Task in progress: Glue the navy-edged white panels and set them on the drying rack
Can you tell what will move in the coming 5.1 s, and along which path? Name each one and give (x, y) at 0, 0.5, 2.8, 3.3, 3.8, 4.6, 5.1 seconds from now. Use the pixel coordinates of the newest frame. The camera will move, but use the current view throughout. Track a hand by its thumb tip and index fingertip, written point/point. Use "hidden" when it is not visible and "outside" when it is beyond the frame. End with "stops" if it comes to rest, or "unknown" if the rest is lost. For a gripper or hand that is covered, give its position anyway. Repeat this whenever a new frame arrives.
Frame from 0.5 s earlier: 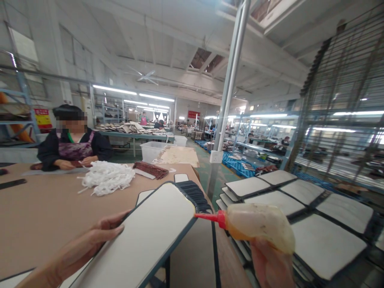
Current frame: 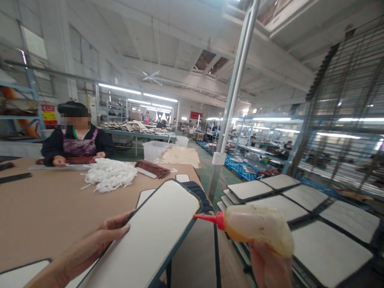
glue squeeze bottle with red nozzle: (253, 226) (247, 230) (236, 247) (238, 236) (241, 223) (225, 245) (229, 219)
navy-edged white panel: (150, 236) (149, 239) (154, 236) (154, 230) (158, 230) (169, 232) (173, 236)
left hand: (133, 226)/(145, 211) (137, 224)/(146, 211) (160, 203)/(162, 195) (159, 198)/(161, 193) (158, 200)/(158, 192) (157, 221)/(161, 201) (163, 228)/(170, 205)
right hand: (255, 231)/(266, 212) (249, 236)/(257, 215) (241, 256)/(244, 225) unknown

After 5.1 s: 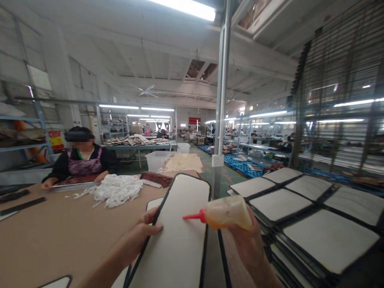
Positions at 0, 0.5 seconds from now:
glue squeeze bottle with red nozzle: (224, 214) (220, 204)

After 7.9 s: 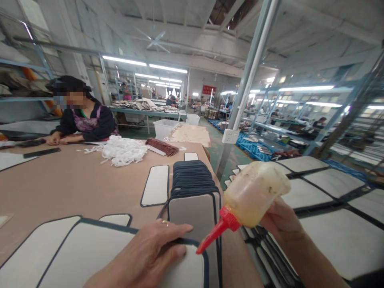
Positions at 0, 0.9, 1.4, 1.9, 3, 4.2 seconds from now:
glue squeeze bottle with red nozzle: (252, 196) (245, 204) (246, 206) (245, 214) (243, 226) (266, 210)
navy-edged white panel: (117, 264) (100, 245) (109, 242) (122, 248) (126, 248) (146, 232)
left hand: (184, 244)/(196, 241) (174, 236)/(162, 259) (170, 222)/(166, 241) (167, 212)/(170, 223) (161, 196)/(160, 207) (154, 188)/(156, 192)
right hand: (263, 196)/(248, 172) (250, 205)/(247, 190) (255, 220)/(251, 191) (254, 222)/(245, 200) (250, 230)/(239, 203) (267, 215)/(259, 191)

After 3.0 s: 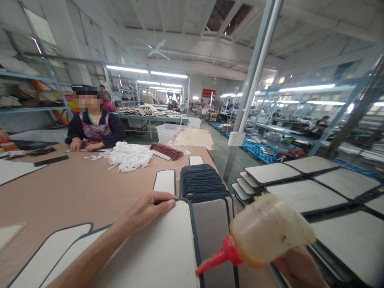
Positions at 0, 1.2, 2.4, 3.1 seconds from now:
glue squeeze bottle with red nozzle: (265, 232) (286, 215) (284, 204) (270, 179)
navy-edged white panel: (147, 256) (164, 239) (183, 231) (189, 228)
left hand: (176, 202)/(175, 213) (169, 194)/(170, 198) (167, 204)/(166, 206) (171, 208)/(172, 206)
right hand: (275, 236)/(257, 207) (289, 220)/(277, 195) (297, 209)/(291, 181) (276, 185)/(273, 164)

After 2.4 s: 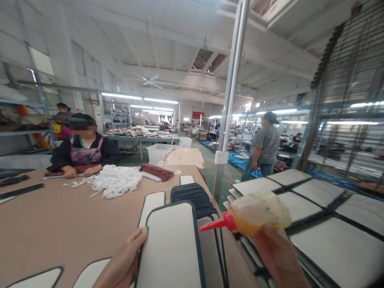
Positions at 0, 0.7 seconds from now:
glue squeeze bottle with red nozzle: (257, 214) (243, 192)
navy-edged white panel: (170, 256) (176, 252)
right hand: (264, 216)/(261, 193) (247, 196)/(245, 178)

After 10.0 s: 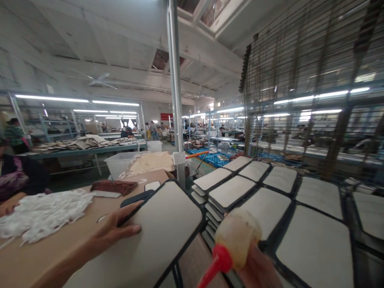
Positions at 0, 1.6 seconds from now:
glue squeeze bottle with red nozzle: (235, 238) (209, 212)
right hand: (247, 237)/(237, 229) (212, 220)/(215, 195)

